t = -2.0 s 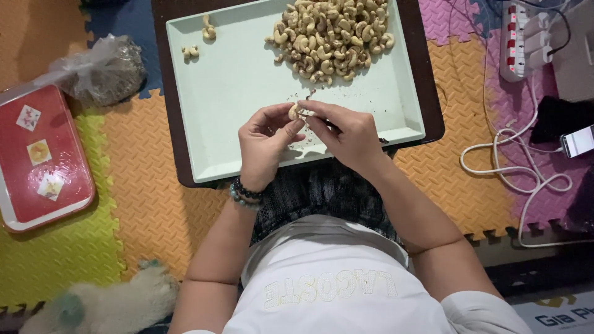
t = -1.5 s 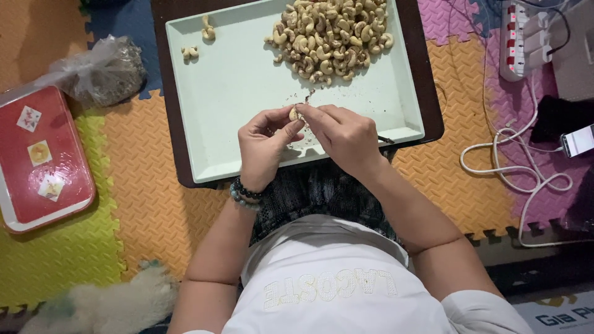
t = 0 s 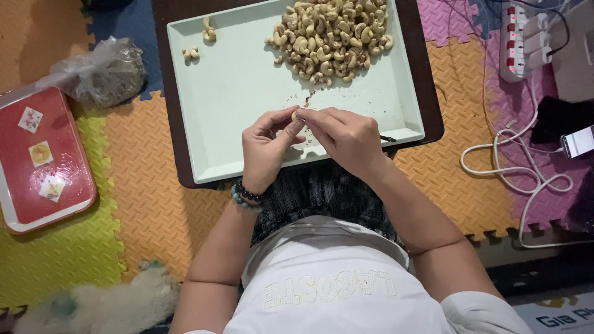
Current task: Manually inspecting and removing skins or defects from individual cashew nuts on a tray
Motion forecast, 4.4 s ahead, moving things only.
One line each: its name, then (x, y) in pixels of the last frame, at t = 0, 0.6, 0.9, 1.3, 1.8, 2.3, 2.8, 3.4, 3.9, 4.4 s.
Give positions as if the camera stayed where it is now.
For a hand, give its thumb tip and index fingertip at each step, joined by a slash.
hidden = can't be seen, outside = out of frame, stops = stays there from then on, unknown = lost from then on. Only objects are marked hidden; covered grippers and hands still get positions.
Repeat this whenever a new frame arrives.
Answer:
small black-handled knife: (342, 127) (344, 127) (337, 126) (338, 126) (332, 126) (333, 126) (331, 124) (342, 122) (352, 114) (348, 119)
pale cashew nut: (295, 116) (296, 116) (296, 113) (296, 116) (294, 113) (294, 111) (292, 113) (290, 111) (249, 71) (222, 35)
left hand: (304, 121)/(297, 108) (304, 122)/(298, 109) (301, 119)/(294, 105) (302, 122)/(294, 110) (302, 120)/(294, 111) (300, 118)/(291, 110) (301, 118)/(292, 109) (298, 116)/(290, 108) (257, 69)/(251, 60) (221, 34)/(214, 24)
right hand: (309, 118)/(299, 112) (308, 119)/(299, 115) (311, 114)/(302, 107) (309, 115)/(300, 109) (307, 115)/(297, 103) (311, 115)/(301, 108) (309, 115)/(301, 107) (309, 107)/(300, 100) (324, 104)/(316, 93) (322, 106)/(315, 89)

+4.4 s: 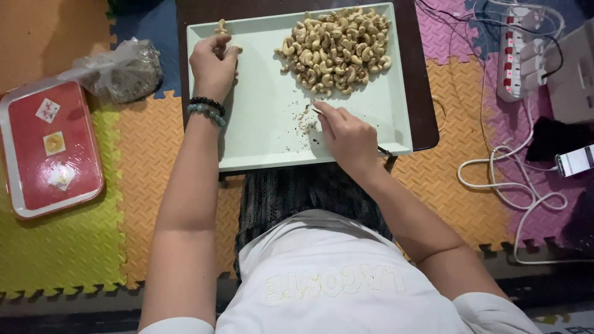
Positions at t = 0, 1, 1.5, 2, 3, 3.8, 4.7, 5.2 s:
small black-handled knife: (349, 131) (351, 123) (341, 114) (344, 116) (368, 116) (354, 133) (344, 133) (351, 131)
left hand: (235, 49)/(229, 40) (287, 72)/(285, 69) (311, 115)/(305, 109) (297, 113)/(300, 106) (296, 94)/(303, 82) (298, 110)/(302, 98) (310, 124)/(308, 107) (310, 124)/(306, 111)
right hand: (325, 118)/(319, 102) (323, 110)/(322, 87) (310, 112)/(317, 78) (317, 115)/(323, 75) (340, 120)/(347, 83) (330, 117)/(321, 102) (320, 125)/(314, 105) (319, 118)/(311, 108)

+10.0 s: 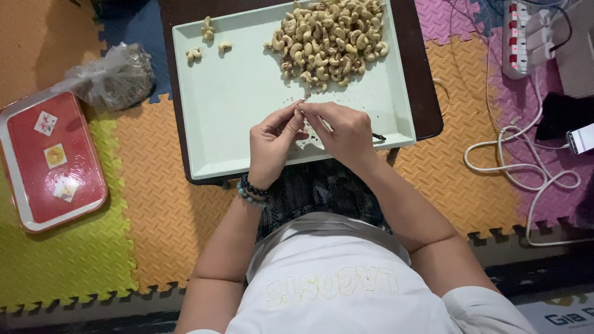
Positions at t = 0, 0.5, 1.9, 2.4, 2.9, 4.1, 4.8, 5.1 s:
right hand: (307, 111)/(300, 105) (308, 109)/(303, 99) (309, 111)/(302, 103) (311, 113)/(305, 106) (311, 113)/(305, 105) (312, 113)/(304, 102) (311, 111)/(303, 104) (315, 109)/(307, 95)

